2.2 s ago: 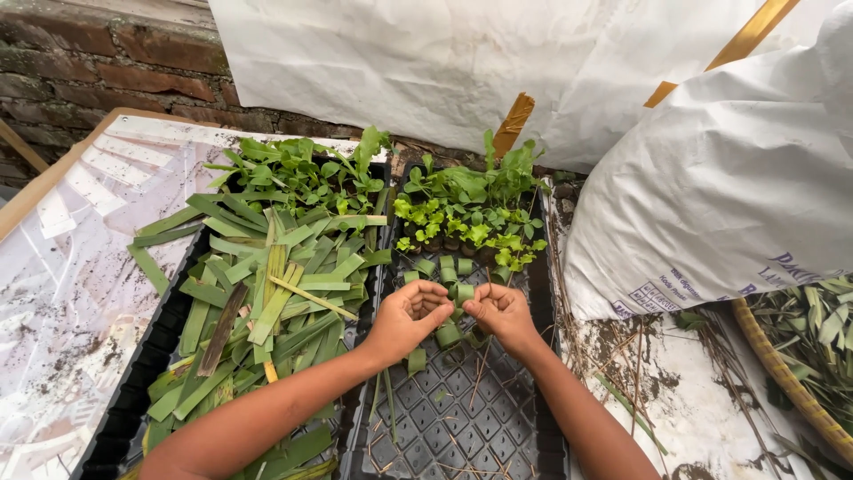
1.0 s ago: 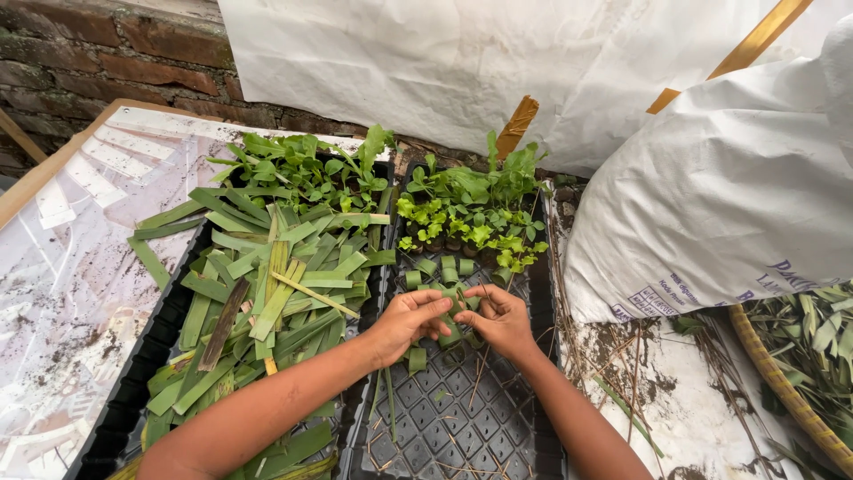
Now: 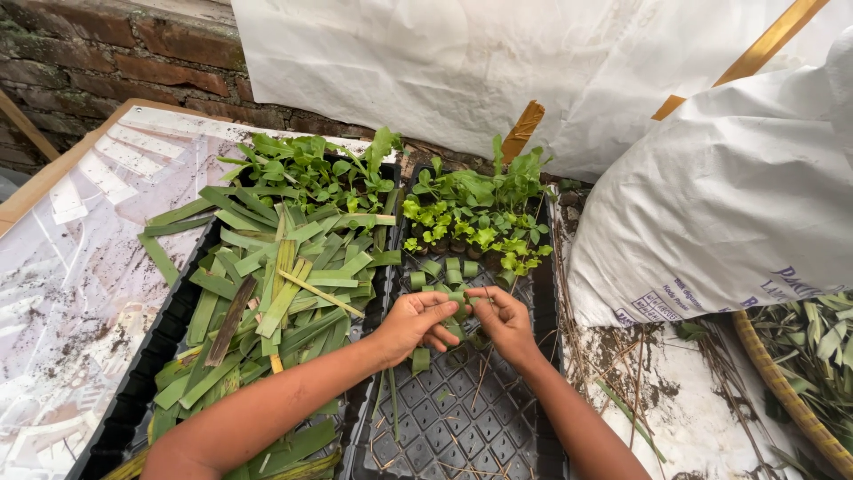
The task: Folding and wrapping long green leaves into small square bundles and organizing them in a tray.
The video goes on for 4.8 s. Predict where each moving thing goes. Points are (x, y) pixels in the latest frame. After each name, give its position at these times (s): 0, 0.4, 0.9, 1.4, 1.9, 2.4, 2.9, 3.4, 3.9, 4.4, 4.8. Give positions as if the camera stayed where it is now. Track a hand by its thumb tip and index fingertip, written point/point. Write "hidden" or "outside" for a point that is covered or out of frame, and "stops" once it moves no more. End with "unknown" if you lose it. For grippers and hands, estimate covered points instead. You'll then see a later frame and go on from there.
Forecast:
small rolled green leaf ring: (458, 305) (459, 309) (454, 302) (452, 296) (456, 297) (453, 299) (443, 285) (450, 291) (452, 293) stops
left hand: (456, 306)/(458, 309) (458, 311)/(458, 304) (455, 305)/(451, 295) (454, 306)/(450, 291) (455, 312)/(466, 306) (455, 318)/(465, 316) (444, 297)/(450, 285) (450, 306)/(459, 296) (453, 309)/(462, 295) (454, 312)/(466, 304) (451, 306)/(453, 293)
right hand: (477, 300)/(465, 290) (492, 305)/(471, 286) (467, 304)/(461, 292) (460, 306)/(460, 296) (460, 312)/(460, 307) (461, 302)/(461, 314) (453, 300)/(451, 293) (460, 308)/(458, 301) (461, 305)/(457, 306) (463, 309)/(458, 309) (461, 307)/(467, 306)

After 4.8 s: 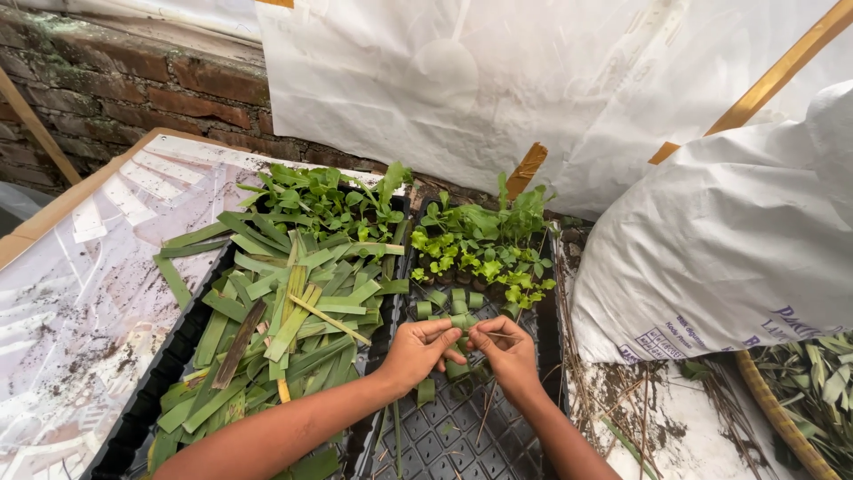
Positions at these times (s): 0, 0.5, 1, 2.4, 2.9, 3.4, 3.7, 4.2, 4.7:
left hand: (459, 334)/(462, 322) (460, 340)/(465, 339) (459, 341)/(462, 335) (460, 336)/(459, 324) (462, 337)/(461, 327) (463, 338)/(464, 334) (461, 332)/(466, 321) (459, 335)/(463, 319) (382, 344)/(376, 327)
right hand: (470, 335)/(476, 335) (474, 339)/(480, 339) (473, 334)/(480, 336) (480, 326)/(476, 327) (489, 321)/(479, 326) (498, 322)/(490, 336) (480, 333)/(471, 324) (471, 337)/(474, 330) (494, 327)/(491, 320)

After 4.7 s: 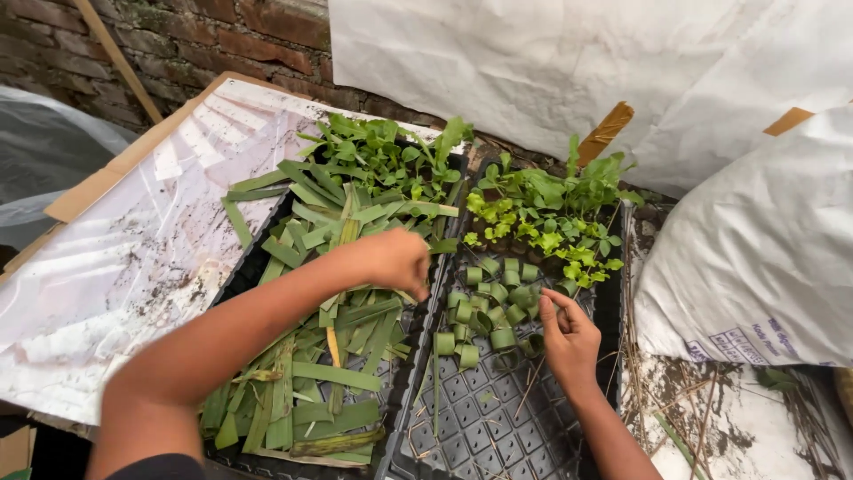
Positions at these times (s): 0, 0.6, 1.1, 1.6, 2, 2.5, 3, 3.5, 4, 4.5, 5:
pile of cut green leaf strips: (331, 309) (321, 318) (318, 330) (320, 324) (316, 335) (322, 318) stops
left hand: (426, 305)/(421, 287) (358, 289)/(359, 256) (336, 264)/(362, 205) (375, 278)/(375, 248) (363, 259)/(368, 240) (352, 246)/(326, 195) (358, 272)/(385, 237) (357, 268)/(383, 230) (358, 234)/(355, 211) (329, 242)/(320, 183) (351, 265)/(339, 218)

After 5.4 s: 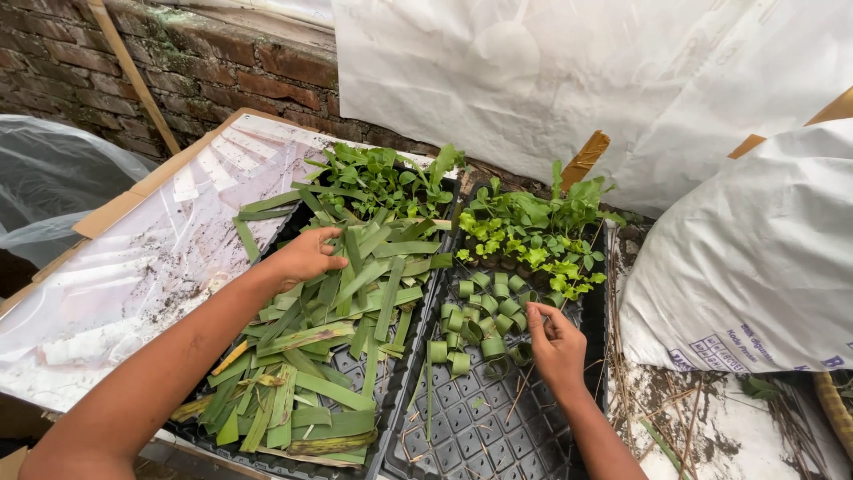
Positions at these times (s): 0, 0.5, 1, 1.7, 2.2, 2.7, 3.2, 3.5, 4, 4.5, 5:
left hand: (345, 261)/(337, 233) (342, 256)/(341, 232) (362, 273)/(355, 251) (350, 267)/(353, 240) (361, 273)/(369, 254) (358, 240)/(355, 213) (367, 278)/(361, 253) (348, 306)/(347, 284) (318, 263)/(333, 227) (352, 291)/(364, 263) (344, 289)/(372, 254)

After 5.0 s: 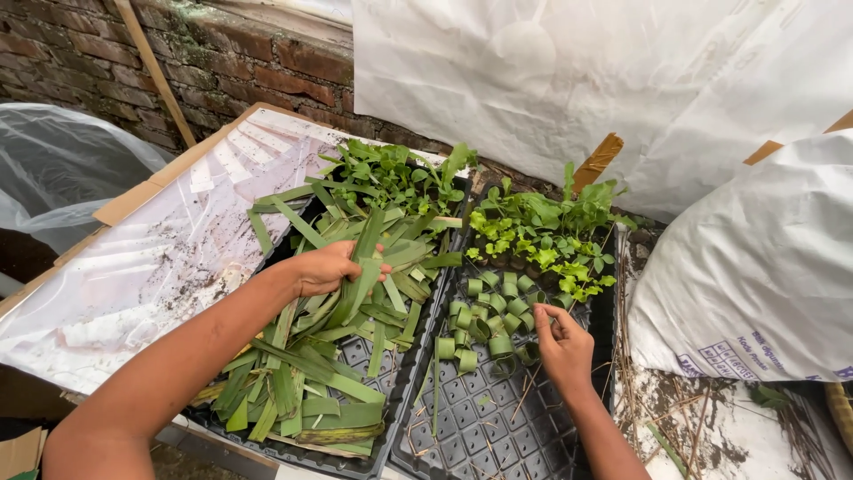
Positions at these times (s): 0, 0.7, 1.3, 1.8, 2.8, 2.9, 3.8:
left hand: (355, 283)/(383, 250) (366, 269)/(363, 234) (361, 283)/(360, 254) (349, 274)/(350, 238) (388, 305)/(374, 274) (377, 297)/(373, 265) (382, 277)/(379, 256)

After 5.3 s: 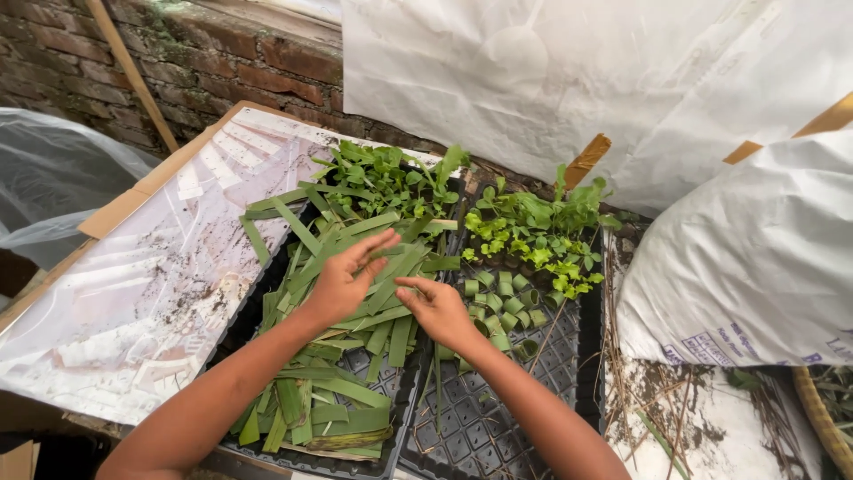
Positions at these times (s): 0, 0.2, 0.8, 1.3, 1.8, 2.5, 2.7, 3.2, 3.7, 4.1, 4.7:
flat green leaf strip: (382, 280) (422, 325) (485, 312) (477, 316) (461, 395) hidden hidden hidden hidden hidden hidden
flat green leaf strip: hidden hidden hidden hidden hidden hidden hidden hidden (406, 341) (435, 321) hidden
left hand: (384, 261)/(395, 228) (417, 314)/(447, 305) (477, 348)/(504, 319) (485, 334)/(492, 302) (420, 382)/(437, 345) (354, 320)/(359, 284) (359, 316)/(362, 289) (351, 295)/(357, 276) (391, 339)/(398, 301) (428, 337)/(414, 305) (389, 314)/(399, 263)
right hand: (399, 288)/(393, 282) (429, 268)/(427, 301) (496, 302)/(503, 324) (484, 324)/(478, 316) (480, 363)/(474, 359) (409, 346)/(406, 329) (398, 341)/(395, 311) (407, 328)/(407, 323) (408, 339)/(434, 324) (439, 307)/(436, 310) (459, 298)/(452, 290)

